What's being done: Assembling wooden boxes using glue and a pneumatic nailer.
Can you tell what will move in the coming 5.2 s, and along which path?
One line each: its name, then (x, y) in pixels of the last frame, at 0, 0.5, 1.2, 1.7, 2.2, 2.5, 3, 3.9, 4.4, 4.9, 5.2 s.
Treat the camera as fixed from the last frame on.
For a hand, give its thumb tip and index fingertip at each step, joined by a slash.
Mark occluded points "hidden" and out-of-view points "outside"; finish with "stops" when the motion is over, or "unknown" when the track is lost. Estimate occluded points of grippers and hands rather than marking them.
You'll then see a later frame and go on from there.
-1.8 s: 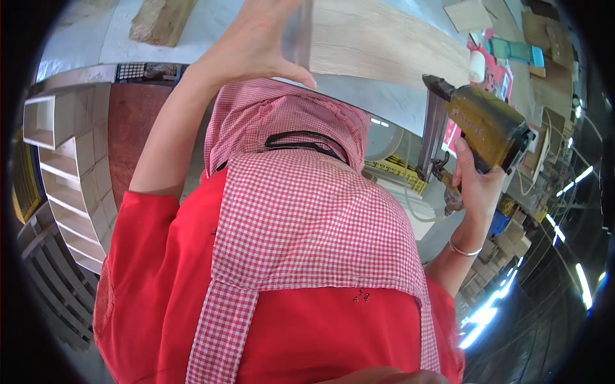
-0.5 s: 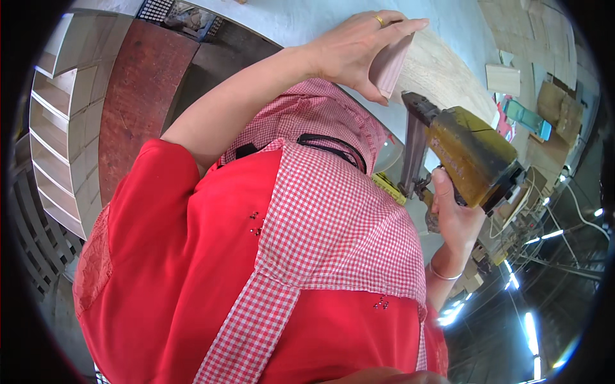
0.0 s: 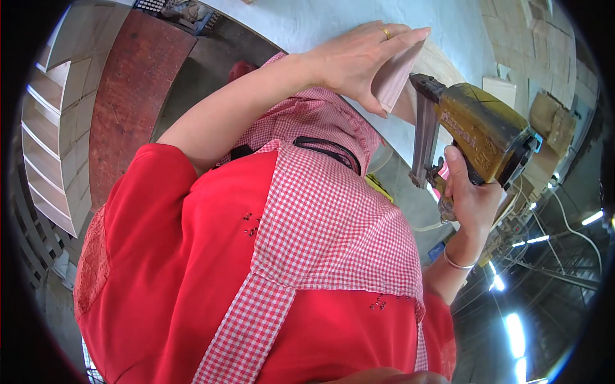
pneumatic nail gun: (478, 132) (480, 132) (464, 166) (454, 150) hidden hidden hidden (455, 173) stops
open wooden box: (417, 76) (413, 77) (374, 23) (358, 2) hidden hidden (59, 56) hidden hidden hidden hidden
small wooden end panel: (499, 89) (499, 89) (499, 89) (499, 89) (499, 89) (499, 89) (499, 89) (499, 89) (505, 98) (516, 109) (483, 154)
right hand: (446, 151)/(466, 134) (454, 153)/(470, 137) (449, 174)/(468, 174) (444, 161)/(459, 165) (464, 185)/(481, 182) (475, 146)/(492, 148) (473, 157)/(493, 155) (479, 73)/(489, 92) (479, 71)/(491, 99) (480, 97)/(491, 116) (446, 102)/(470, 134)

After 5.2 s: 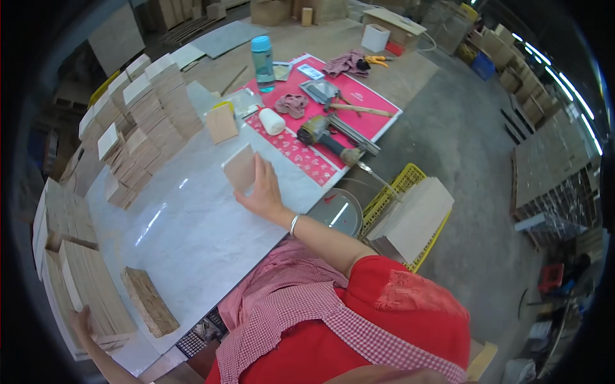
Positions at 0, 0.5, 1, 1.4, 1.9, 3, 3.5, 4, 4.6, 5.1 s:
long wooden plank: (70, 280) (59, 301) (112, 271) (128, 274) (167, 295) (174, 291) stops
small wooden end panel: (240, 169) (258, 194) (250, 201) (243, 203) (239, 216) (198, 254) (203, 252) (203, 252) (204, 252) (198, 253)
left hand: (83, 309)/(75, 311) (60, 314)/(57, 313) (105, 296)/(105, 293) (122, 295)/(122, 293) (174, 316)/(154, 299) (214, 274)/(188, 238) stops
right hand: (236, 190)/(259, 151) (243, 212)/(265, 173) (259, 203)/(273, 168) (262, 202)/(274, 166) (266, 211)/(266, 174) (228, 263)/(200, 235) (229, 264)/(202, 237) unknown

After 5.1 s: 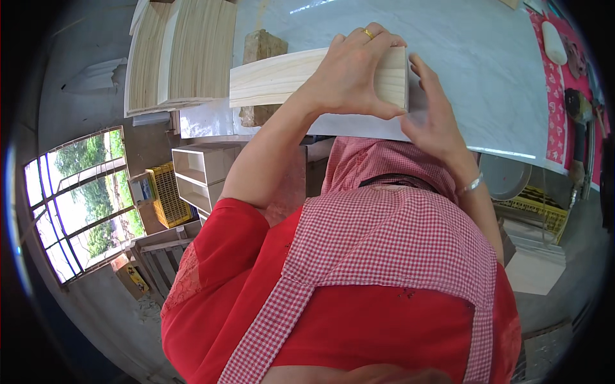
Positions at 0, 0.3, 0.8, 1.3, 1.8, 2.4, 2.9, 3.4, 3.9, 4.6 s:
pneumatic nail gun: (578, 121) (578, 121) (578, 121) (578, 121) (578, 121) (578, 119) (592, 109) (519, 98) (488, 91) (493, 65)
long wooden plank: (315, 79) (317, 77) (319, 77) (316, 80) (318, 78) (312, 81) (317, 66) (327, 71) (334, 72) (333, 66)
small wooden end panel: (408, 82) (407, 78) (406, 78) (405, 81) (408, 77) (406, 80) (405, 107) (397, 107) (400, 106) (407, 109)
left hand: (392, 107)/(402, 47) (393, 106)/(401, 47) (393, 106)/(402, 48) (388, 105)/(397, 48) (393, 104)/(400, 48) (394, 104)/(399, 45) (408, 99)/(407, 45) (406, 102)/(402, 44) (404, 100)/(392, 44) (416, 96)/(406, 48)
right hand: (407, 115)/(414, 61) (398, 154)/(408, 103) (397, 151)/(408, 104) (397, 118)/(416, 60) (416, 174)/(417, 111) (570, 145)/(589, 144) (587, 136)/(594, 133) (523, 137)/(536, 95) (512, 139)/(512, 92) (513, 110)/(512, 71)

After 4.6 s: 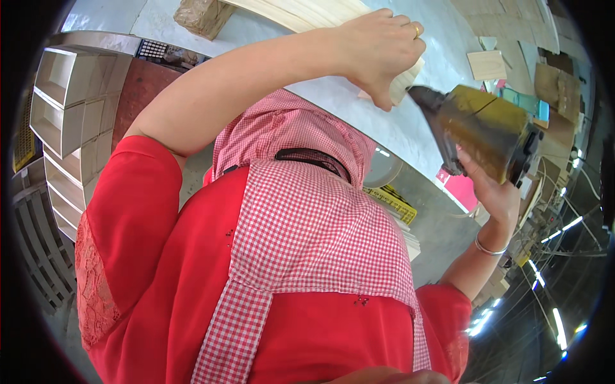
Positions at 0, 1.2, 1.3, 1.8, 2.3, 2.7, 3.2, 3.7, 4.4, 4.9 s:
pneumatic nail gun: (483, 130) (497, 152) (488, 160) (467, 161) (469, 167) stops
long wooden plank: (317, 12) (312, 13) (311, 16) outside (341, 53) (335, 45) (335, 45) (335, 45) (335, 45) (337, 50)
small wooden end panel: (365, 94) (377, 94) (371, 95) (425, 93) hidden hidden hidden hidden hidden hidden
small wooden end panel: (486, 65) (486, 65) (486, 65) (486, 65) (491, 65) (479, 84) (472, 123) (477, 146) (451, 137) (438, 151)
left hand: (383, 91)/(404, 52) (380, 58)/(392, 10) (334, 32)/(326, 0) outside (298, 53)/(299, 54) (386, 84)/(378, 63) (458, 47)/(438, 36) (427, 67)/(418, 77) (442, 147)/(430, 104) (370, 125)/(410, 103)
right hand: (463, 151)/(475, 129) (480, 166)/(490, 155) (467, 177)/(484, 164) (453, 164)/(473, 163) (467, 46)/(490, 82) (435, 72)/(479, 90) (415, 109)/(478, 117) (469, 162)/(450, 100) (420, 152)/(433, 111) (402, 155)/(438, 130)

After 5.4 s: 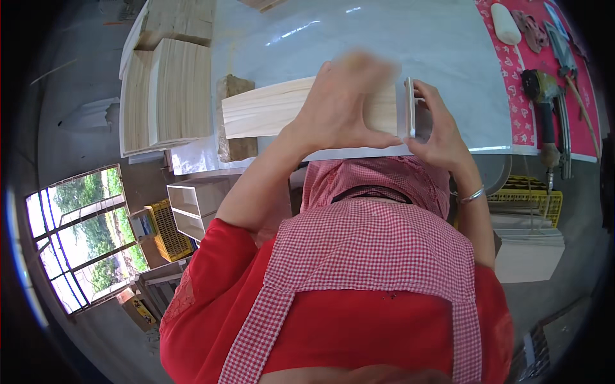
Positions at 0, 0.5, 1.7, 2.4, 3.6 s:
right hand: (411, 134)/(414, 80) (407, 133)/(409, 81) (406, 133)/(406, 82) (399, 178)/(410, 126) (407, 80)/(392, 79)

